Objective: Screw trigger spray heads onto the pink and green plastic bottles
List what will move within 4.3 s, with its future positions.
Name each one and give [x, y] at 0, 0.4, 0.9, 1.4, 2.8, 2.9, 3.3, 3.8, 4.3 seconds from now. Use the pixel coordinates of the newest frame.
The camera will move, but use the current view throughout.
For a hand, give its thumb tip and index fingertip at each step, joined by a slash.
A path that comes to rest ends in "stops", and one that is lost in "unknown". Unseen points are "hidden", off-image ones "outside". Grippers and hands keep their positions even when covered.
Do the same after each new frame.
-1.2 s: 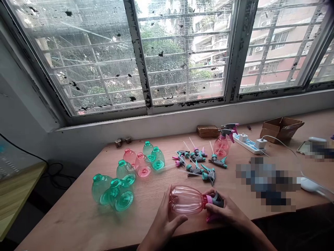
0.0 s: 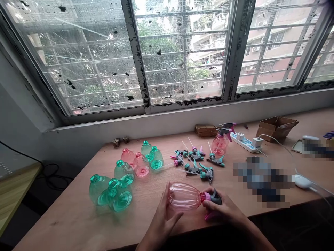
pink plastic bottle: [184, 197] [185, 197] [186, 195] [186, 198] [189, 199] [188, 199] [189, 198] [192, 203] [189, 158]
pink and grey trigger spray head: [213, 200] [213, 200] [214, 199] [213, 199] [216, 200] [215, 201] [216, 200] [218, 200] [212, 153]
left hand: [182, 213]/[169, 183] [183, 213]/[170, 183] [182, 211]/[171, 183] [182, 214]/[171, 184] [184, 216]/[174, 184] [183, 215]/[171, 184] [183, 216]/[172, 184] [189, 224]/[176, 188] [181, 210]/[170, 183]
right hand: [204, 202]/[203, 198] [204, 202]/[204, 198] [205, 201]/[204, 197] [205, 199]/[203, 200] [207, 201]/[207, 198] [207, 202]/[206, 199] [207, 203]/[206, 199] [209, 194]/[205, 197] [220, 152]/[214, 150]

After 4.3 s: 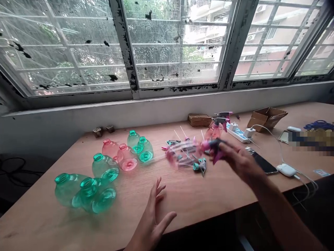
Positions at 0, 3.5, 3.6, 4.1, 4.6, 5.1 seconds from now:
pink plastic bottle: [184, 153] [192, 133] stops
pink and grey trigger spray head: [213, 147] [194, 118] stops
green plastic bottle: [98, 197] [160, 192] [162, 192] [157, 188] [157, 189] [166, 195]
teal and grey trigger spray head: [200, 166] [200, 166] [200, 166] [205, 173] [204, 173] [201, 179]
left hand: [172, 211]/[159, 181] [170, 213]/[154, 185] [170, 215]/[155, 185] [161, 203]/[149, 186] [159, 205]/[143, 180] [163, 208]/[155, 184]
right hand: [220, 145]/[212, 143] [230, 237]/[222, 215] [207, 179]/[203, 161] [201, 177]/[201, 171] [204, 178]/[201, 171] [204, 182]/[197, 176]

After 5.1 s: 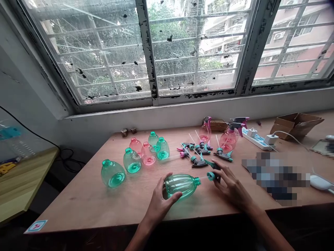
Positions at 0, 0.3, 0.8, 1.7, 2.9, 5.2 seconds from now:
green plastic bottle: [181, 187] [180, 185] [184, 189] [186, 188] stops
teal and grey trigger spray head: [214, 176] [207, 180] [212, 189] [214, 190] stops
left hand: [179, 192]/[172, 174] [177, 189]/[171, 173] [181, 196]/[175, 175] [184, 206]/[168, 171] [184, 207]/[172, 172] unknown
right hand: [216, 179]/[209, 172] [208, 185]/[203, 175] [204, 191]/[201, 186] [205, 191]/[203, 186] [207, 188]/[205, 184] [206, 188]/[203, 183]

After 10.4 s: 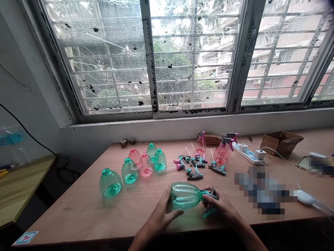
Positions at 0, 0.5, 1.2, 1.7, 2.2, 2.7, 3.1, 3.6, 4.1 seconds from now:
left hand: [181, 210]/[173, 182] [182, 211]/[173, 181] [182, 209]/[171, 180] [181, 206]/[172, 180] [182, 207]/[171, 180] [182, 210]/[172, 180] [181, 207]/[173, 181] [181, 206]/[175, 181] [180, 203]/[177, 182]

